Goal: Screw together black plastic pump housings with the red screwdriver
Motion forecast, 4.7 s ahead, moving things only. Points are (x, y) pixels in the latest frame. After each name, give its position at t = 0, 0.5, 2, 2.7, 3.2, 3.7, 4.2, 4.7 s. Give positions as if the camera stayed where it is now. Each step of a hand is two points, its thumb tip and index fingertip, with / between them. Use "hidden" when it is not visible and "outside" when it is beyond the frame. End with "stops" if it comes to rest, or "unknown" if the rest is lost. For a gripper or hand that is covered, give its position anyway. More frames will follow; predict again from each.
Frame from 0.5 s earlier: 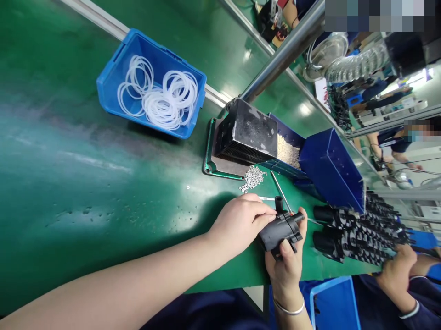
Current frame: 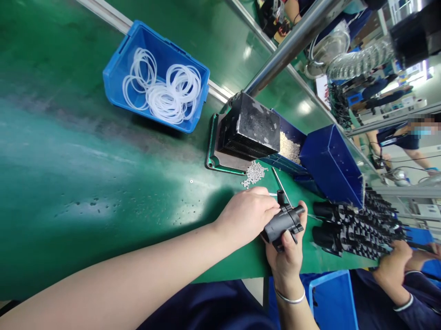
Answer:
black plastic pump housing: (283, 225) (280, 225) (281, 219) (291, 222) (291, 227) (290, 226) (292, 226) (293, 227)
left hand: (278, 207)/(282, 215) (273, 205)/(277, 217) (191, 179)/(190, 182) (288, 211)/(292, 212) (296, 211)/(296, 214) (296, 208)/(293, 214) (295, 209)/(295, 213) (292, 211)/(292, 214)
right hand: (285, 230)/(300, 205) (281, 232)/(298, 203) (281, 226)/(306, 207) (291, 227)/(312, 208) (299, 233)/(308, 206) stops

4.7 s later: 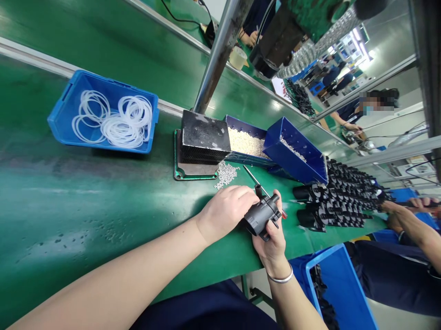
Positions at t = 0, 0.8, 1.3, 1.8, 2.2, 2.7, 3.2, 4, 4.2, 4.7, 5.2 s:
left hand: (255, 202)/(258, 204) (255, 201)/(260, 206) (255, 201)/(259, 203) (254, 199)/(256, 205) (251, 199)/(255, 202) (250, 198)/(253, 201) (257, 196)/(259, 202) (249, 199)/(251, 204) (250, 199)/(249, 204) (249, 199)/(252, 203) (247, 200)/(244, 206)

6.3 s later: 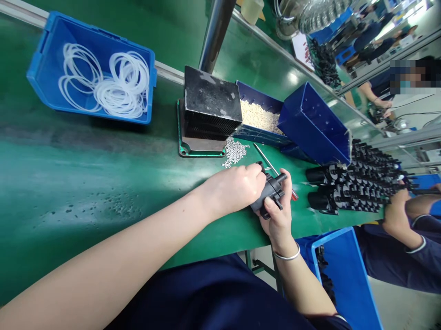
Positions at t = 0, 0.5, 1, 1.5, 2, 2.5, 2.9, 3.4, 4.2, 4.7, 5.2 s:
black plastic pump housing: (270, 193) (265, 191) (251, 200) (238, 206) (243, 203) (241, 194) (244, 195) (243, 197) (247, 213) (246, 205) (243, 202)
red-handled screwdriver: (268, 162) (268, 162) (268, 162) (268, 162) (268, 162) (280, 176) (365, 171) hidden hidden hidden hidden
left hand: (252, 179)/(250, 185) (256, 174)/(260, 182) (235, 183)/(243, 185) (248, 203)/(239, 189) (245, 190)/(239, 188) (239, 184)/(232, 184) (246, 186)/(235, 186) (247, 190)/(236, 189) (249, 190)/(243, 188) (251, 188)/(242, 192) (245, 189)/(239, 191)
right hand: (266, 198)/(280, 170) (267, 197)/(282, 171) (242, 207)/(273, 180) (229, 214)/(249, 191) (230, 225)/(250, 191) (288, 190)/(288, 184) (378, 186)/(390, 181) unknown

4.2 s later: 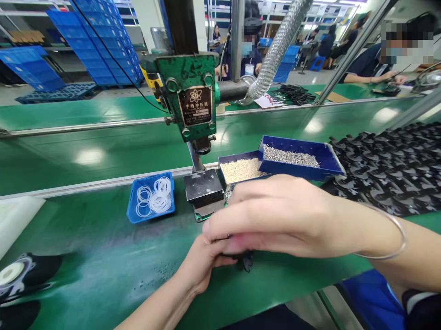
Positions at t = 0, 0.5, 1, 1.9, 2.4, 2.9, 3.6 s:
black plastic pump housing: (244, 259) (241, 253) stops
red-handled screwdriver: (236, 247) (239, 219) (242, 214) (243, 223) (240, 222) (242, 226) (238, 230)
right hand: (237, 248)/(206, 230) (237, 237)/(211, 203) (241, 234)/(220, 197) (242, 235)/(217, 206) (242, 232)/(211, 211) (239, 238)/(217, 218) (233, 235)/(219, 212)

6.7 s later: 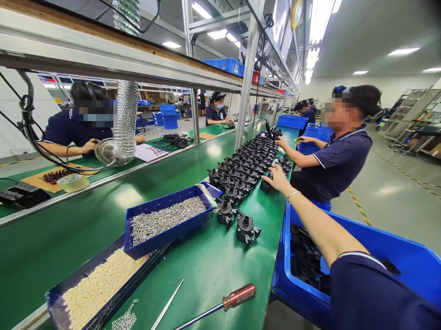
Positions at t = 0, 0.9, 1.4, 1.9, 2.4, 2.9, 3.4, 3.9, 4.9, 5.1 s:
red-handled screwdriver: (224, 304) (224, 304) (227, 282) (229, 264) stops
black plastic pump housing: (247, 230) (267, 189) (267, 196) stops
right hand: (264, 173)/(266, 167) (250, 200)/(253, 185) (236, 289)/(226, 281) outside outside outside unknown

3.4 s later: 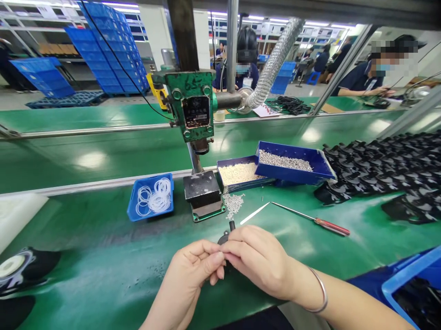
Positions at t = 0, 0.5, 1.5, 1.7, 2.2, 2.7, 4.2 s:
black plastic pump housing: (227, 237) (220, 254) (226, 257) (227, 257) (224, 255) (227, 250) (222, 265)
small metal nut: (223, 252) (199, 247) hidden hidden hidden hidden hidden
small screw: (263, 197) (263, 197) (263, 197) (263, 197) (263, 197) hidden (209, 246)
left hand: (224, 252)/(223, 263) (201, 245)/(201, 256) (208, 257)/(216, 258) (208, 262)/(216, 258) (220, 257)/(222, 253) (224, 248)/(223, 249) (222, 253)/(223, 253)
right hand: (230, 258)/(222, 254) (231, 261)/(217, 244) (227, 264)/(223, 243) (228, 264)/(224, 244) (226, 266)/(221, 240) (260, 197)/(262, 193) (213, 246)/(212, 249)

